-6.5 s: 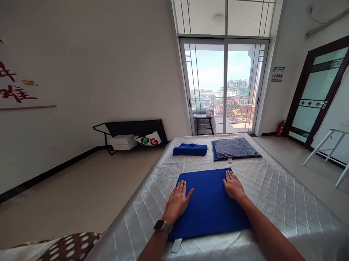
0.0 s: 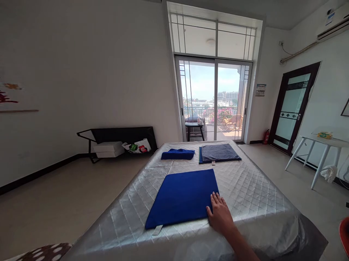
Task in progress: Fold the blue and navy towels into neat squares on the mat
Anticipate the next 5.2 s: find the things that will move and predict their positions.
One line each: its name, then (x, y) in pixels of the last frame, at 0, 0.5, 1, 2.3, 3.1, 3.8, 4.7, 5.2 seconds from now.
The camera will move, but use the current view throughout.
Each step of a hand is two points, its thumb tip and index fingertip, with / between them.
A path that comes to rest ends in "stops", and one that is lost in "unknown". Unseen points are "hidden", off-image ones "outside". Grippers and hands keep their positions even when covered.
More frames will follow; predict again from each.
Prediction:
right hand: (207, 205)/(210, 193) (208, 205)/(210, 194) (207, 206)/(210, 194) (208, 207)/(210, 193) (207, 207)/(211, 194) (206, 197)/(210, 186) (207, 188)/(209, 180) (206, 188)/(210, 180)

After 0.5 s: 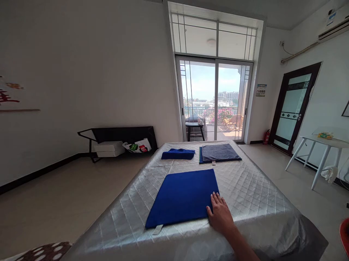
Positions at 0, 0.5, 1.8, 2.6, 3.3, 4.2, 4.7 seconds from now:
right hand: (208, 205)/(210, 194) (207, 206)/(210, 194) (208, 207)/(210, 193) (207, 207)/(211, 194) (206, 197)/(210, 186) (207, 188)/(209, 180) (206, 188)/(210, 180)

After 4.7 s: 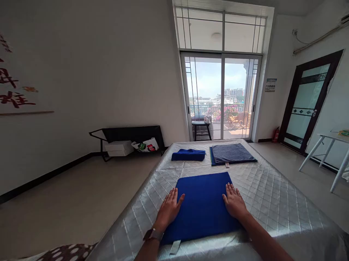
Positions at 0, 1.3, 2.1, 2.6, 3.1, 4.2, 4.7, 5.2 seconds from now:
left hand: (182, 195)/(176, 188) (221, 183)/(222, 177) (191, 182)/(186, 177) (189, 181)/(185, 177) (205, 180)/(202, 172) (191, 183)/(185, 178) stops
right hand: (223, 194)/(226, 184) (220, 181)/(221, 173) (219, 178)/(222, 172) (219, 178)/(222, 171) (218, 178)/(221, 171) (219, 178)/(222, 171) (221, 185)/(224, 177) (220, 185)/(224, 177)

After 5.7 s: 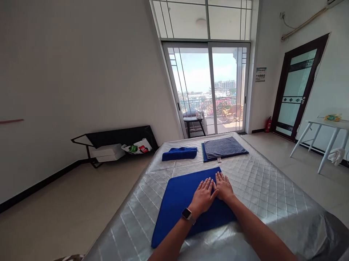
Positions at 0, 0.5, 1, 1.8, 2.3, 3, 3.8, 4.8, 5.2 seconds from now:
square folded blue towel: (191, 199) (191, 199) (191, 199) (191, 199) (191, 199) (196, 197) (203, 228) (229, 201) (238, 191)
left hand: (214, 191)/(214, 179) (181, 208)/(177, 196) (180, 212)/(175, 199) (175, 216)/(172, 202) (162, 244)/(165, 241) (162, 240)/(163, 238) outside/(145, 249) unknown
right hand: (213, 182)/(216, 173) (213, 181)/(216, 173) (213, 181)/(216, 173) (218, 208)/(220, 194) (232, 220)/(227, 222) (228, 205)/(226, 208) (254, 205)/(249, 209) unknown

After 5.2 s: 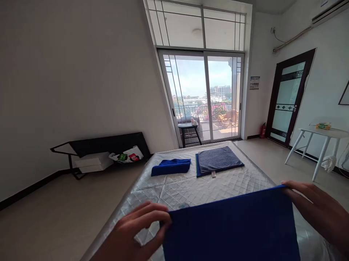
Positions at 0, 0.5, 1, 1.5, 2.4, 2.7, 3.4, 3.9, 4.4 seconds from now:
square folded blue towel: (232, 228) (216, 135) (216, 157) stops
long blue towel: (171, 167) (171, 167) (171, 167) (171, 167) (171, 167) (171, 167) (172, 193) (179, 224) (182, 255)
right hand: (293, 200)/(277, 190) (239, 127)/(234, 124) (238, 165)/(235, 164) (240, 167)/(236, 166) (226, 165)/(224, 164) (189, 172)/(187, 164) (177, 192)/(178, 195) (191, 225)/(190, 230) outside

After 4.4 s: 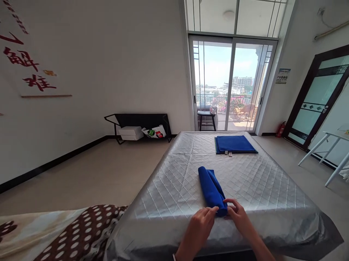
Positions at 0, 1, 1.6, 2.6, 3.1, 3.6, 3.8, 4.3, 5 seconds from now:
long blue towel: (212, 190) (213, 193) (214, 174) (217, 156) (213, 175) (214, 179) stops
left hand: (214, 214)/(220, 208) (196, 205)/(199, 200) (126, 169)/(130, 167) (164, 168)/(163, 166) (165, 203)/(167, 200) unknown
right hand: (225, 205)/(222, 202) (230, 205)/(229, 206) (305, 157)/(305, 159) (275, 157)/(274, 157) (271, 181)/(269, 185) (263, 178)/(260, 180) (224, 166)/(222, 163) (225, 165)/(225, 161) (243, 160)/(244, 157)

